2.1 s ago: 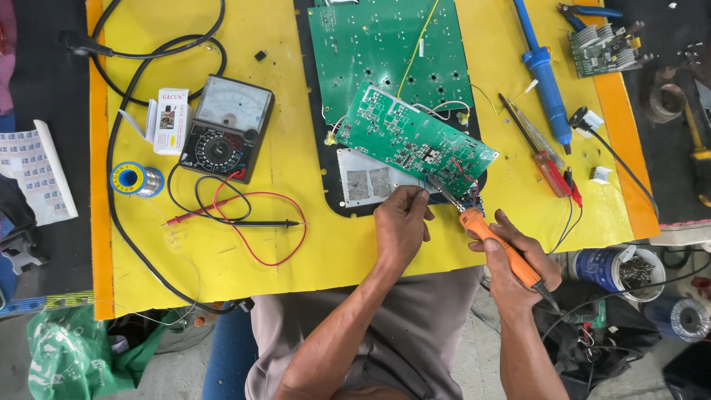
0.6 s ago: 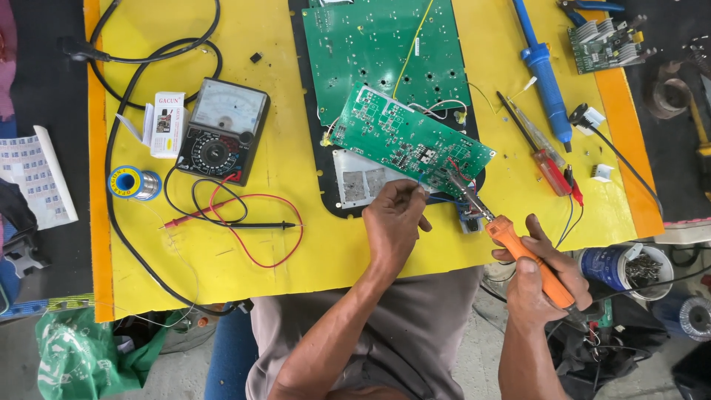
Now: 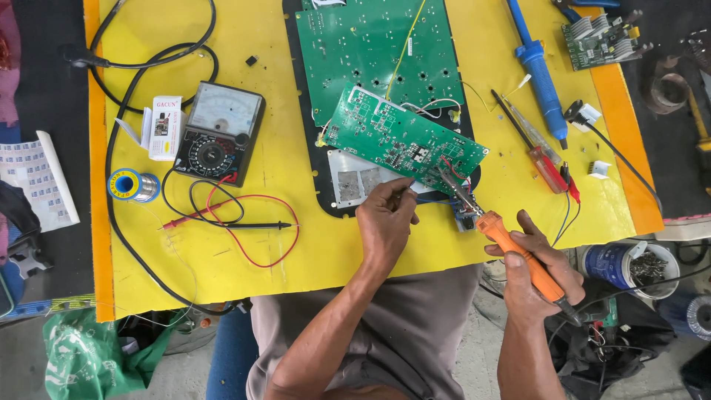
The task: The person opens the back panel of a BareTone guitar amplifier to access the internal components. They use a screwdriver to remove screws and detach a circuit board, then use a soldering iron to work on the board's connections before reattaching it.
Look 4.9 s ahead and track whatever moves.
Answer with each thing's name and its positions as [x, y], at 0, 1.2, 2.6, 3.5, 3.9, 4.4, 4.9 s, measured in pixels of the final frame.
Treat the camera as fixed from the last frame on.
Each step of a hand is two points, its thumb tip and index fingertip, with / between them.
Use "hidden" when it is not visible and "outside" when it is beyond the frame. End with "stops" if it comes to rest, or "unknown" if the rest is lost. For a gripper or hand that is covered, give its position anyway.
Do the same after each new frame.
orange soldering iron: [513, 249] [497, 226] [486, 220] [486, 218] [505, 228] [503, 234] [537, 237]
right hand: [513, 252]/[521, 239] [494, 221]/[498, 213] [494, 217]/[496, 210] [492, 217]/[492, 211] [516, 226]/[518, 221] [510, 234]/[513, 226] [553, 234]/[548, 225]

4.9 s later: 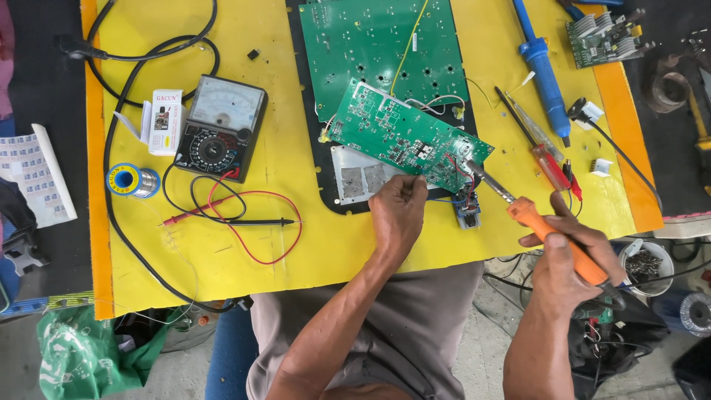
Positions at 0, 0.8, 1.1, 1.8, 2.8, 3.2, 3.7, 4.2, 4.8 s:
orange soldering iron: [548, 233] outside outside outside outside hidden hidden hidden hidden
small blue circuit module: [467, 210] [467, 210] [467, 210] [467, 210] [493, 163] [496, 160] [488, 161] [486, 171] [495, 200]
left hand: [423, 182]/[424, 184] [425, 179]/[426, 190] [425, 182]/[426, 188] [394, 181]/[400, 181] [337, 101]/[348, 89] [335, 106]/[346, 98] [329, 145]/[339, 143] [341, 155]/[351, 152] [339, 168]/[349, 165]

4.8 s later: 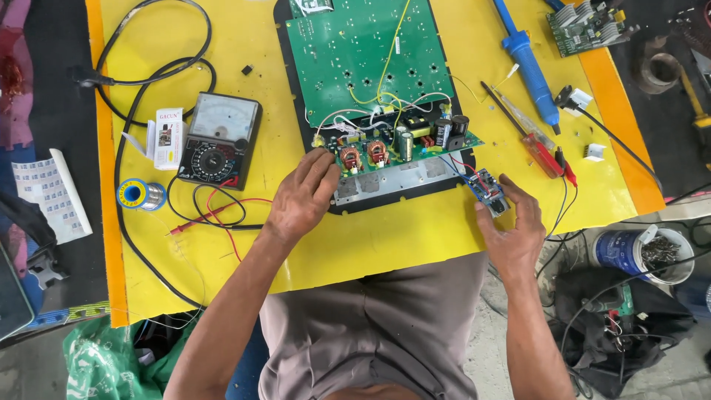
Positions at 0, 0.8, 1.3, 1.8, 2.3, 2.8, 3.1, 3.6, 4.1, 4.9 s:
left hand: [333, 171]/[341, 167] [338, 186]/[342, 179] [329, 186]/[334, 178] [328, 184]/[331, 174] [356, 195]/[324, 168] [344, 186]/[330, 168] [344, 197]/[335, 177] [345, 198]/[342, 184] stops
right hand: [480, 205]/[500, 186] [486, 158]/[489, 148] [470, 154]/[471, 147] [480, 159]/[475, 157] [476, 158]/[473, 153] [472, 164]/[471, 158] stops

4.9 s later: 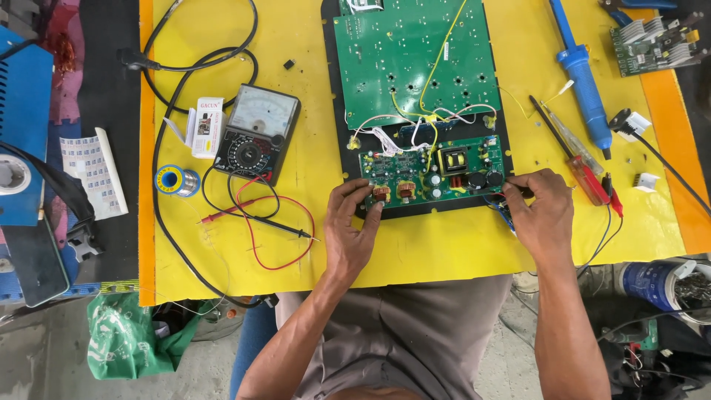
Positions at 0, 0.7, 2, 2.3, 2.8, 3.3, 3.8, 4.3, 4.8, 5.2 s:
narrow green circuit board: [433, 172] [432, 175] [420, 172] [419, 174] [418, 174] [418, 175] [417, 175] [421, 175] stops
red-handled screwdriver: [575, 163] [581, 164] [404, 152] [402, 157] [392, 163] [378, 162] [368, 158] [381, 125] [354, 139] [360, 134]
left hand: [377, 205]/[373, 188] [355, 161]/[361, 146] stops
right hand: [511, 186]/[509, 181] [579, 183]/[602, 178] [423, 149]/[449, 135] [419, 157]/[443, 143] [410, 172]/[433, 156] [396, 172]/[413, 155] [382, 167]/[394, 154] [371, 124]/[405, 108] [344, 122]/[363, 107] [353, 120]/[376, 119]

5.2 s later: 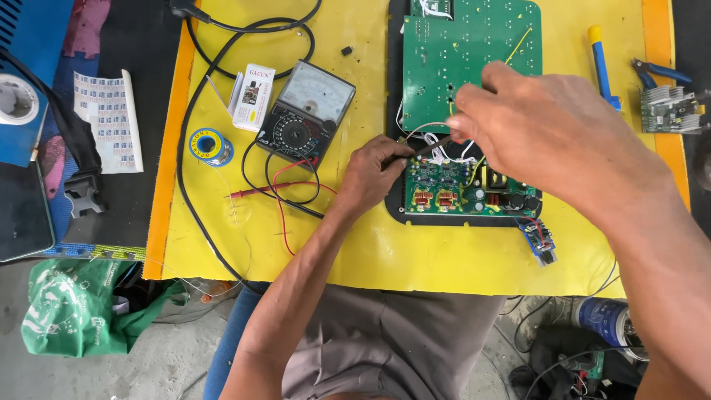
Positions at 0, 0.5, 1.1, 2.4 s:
red-handled screwdriver: [449, 139] [448, 150] hidden [690, 150]
right hand: [453, 124]/[472, 127] [464, 131]/[480, 119] [477, 136]/[487, 127] outside

